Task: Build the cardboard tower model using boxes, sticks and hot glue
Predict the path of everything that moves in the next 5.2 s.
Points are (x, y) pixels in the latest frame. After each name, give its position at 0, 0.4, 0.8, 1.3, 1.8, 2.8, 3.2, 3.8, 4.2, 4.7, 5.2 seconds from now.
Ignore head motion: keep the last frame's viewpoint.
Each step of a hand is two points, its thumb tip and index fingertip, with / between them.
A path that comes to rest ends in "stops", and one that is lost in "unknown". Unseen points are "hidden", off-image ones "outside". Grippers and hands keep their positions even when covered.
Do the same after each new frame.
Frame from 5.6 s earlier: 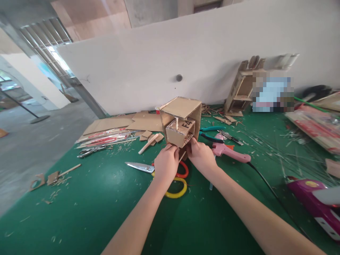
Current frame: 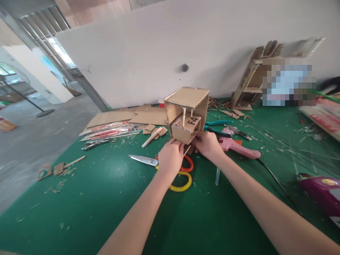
right hand: (194, 138)/(192, 144) (195, 139)/(193, 144) (195, 138)/(193, 144) (193, 140)/(193, 143) (187, 135)/(186, 134) (192, 140)/(190, 140) (192, 139)/(193, 139) (210, 146)/(215, 151) (214, 136)/(212, 128) (200, 142)/(199, 144) (214, 141)/(208, 135)

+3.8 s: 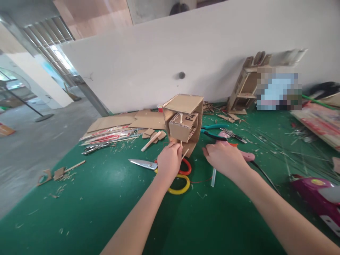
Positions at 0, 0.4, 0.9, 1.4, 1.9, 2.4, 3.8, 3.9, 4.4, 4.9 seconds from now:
pink hot glue gun: (239, 152) (239, 152) (239, 152) (239, 152) (231, 144) (240, 138) (210, 142) stops
right hand: (206, 149)/(211, 154) (209, 139)/(208, 132) (197, 145)/(196, 147) (210, 145)/(204, 139) (236, 153)/(235, 141) (237, 144)/(241, 144) (203, 148)/(211, 158) stops

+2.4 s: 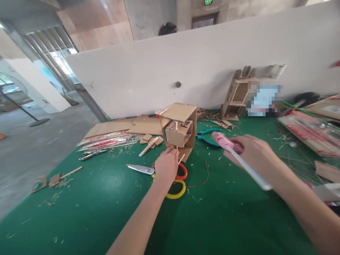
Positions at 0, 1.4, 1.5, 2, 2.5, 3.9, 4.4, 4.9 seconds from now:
pink hot glue gun: (227, 144) (202, 147) (202, 147) (202, 147) (203, 148) (233, 151) stops
teal-handled pliers: (206, 136) (206, 136) (206, 136) (206, 136) (206, 136) (203, 137) (207, 131) (212, 170)
right hand: (228, 150)/(232, 150) (198, 153)/(206, 162) (198, 153)/(205, 162) (198, 153)/(206, 162) (199, 153)/(205, 162) (207, 145)/(204, 134) (204, 137)/(212, 125) (204, 163)/(206, 168)

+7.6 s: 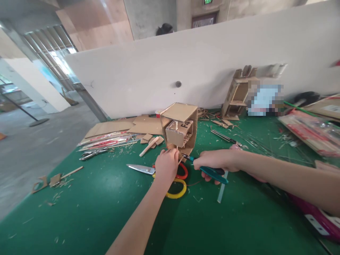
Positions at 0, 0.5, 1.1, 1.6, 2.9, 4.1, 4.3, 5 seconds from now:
teal-handled pliers: (207, 170) (208, 170) (200, 164) (200, 163) (206, 140) (211, 138) stops
right hand: (194, 169)/(199, 171) (198, 170)/(200, 172) (199, 172)/(203, 171) (201, 169)/(208, 170) (208, 145)/(210, 134) (195, 153)/(195, 155) (194, 153)/(194, 154) (188, 158)/(182, 152)

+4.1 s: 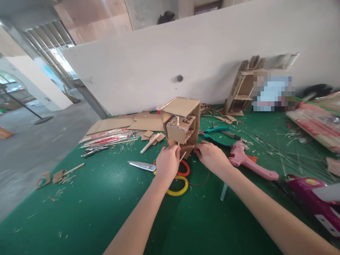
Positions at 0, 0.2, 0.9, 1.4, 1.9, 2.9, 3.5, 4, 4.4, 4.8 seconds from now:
pink hot glue gun: (244, 159) (244, 159) (244, 159) (244, 159) (239, 154) (239, 159) (204, 150) (202, 150) (203, 149) (203, 147)
thin wooden stick: (182, 157) (182, 158) (180, 159) (175, 172) (176, 170) (180, 162) (179, 158) (180, 156) (162, 185) hidden
left hand: (178, 149)/(179, 154) (179, 149)/(179, 154) (179, 149)/(181, 151) (180, 149)/(182, 152) (180, 149)/(181, 154) (180, 147)/(180, 153) (179, 147)/(181, 152) (180, 149)/(181, 150) (181, 156)/(181, 149) (179, 151)/(182, 150)
right hand: (197, 150)/(197, 152) (196, 150)/(195, 151) (190, 155)/(184, 149) (191, 157)/(189, 157) (249, 161)/(245, 157) (230, 168)/(243, 178) (198, 157)/(206, 162) (197, 157)/(206, 160) stops

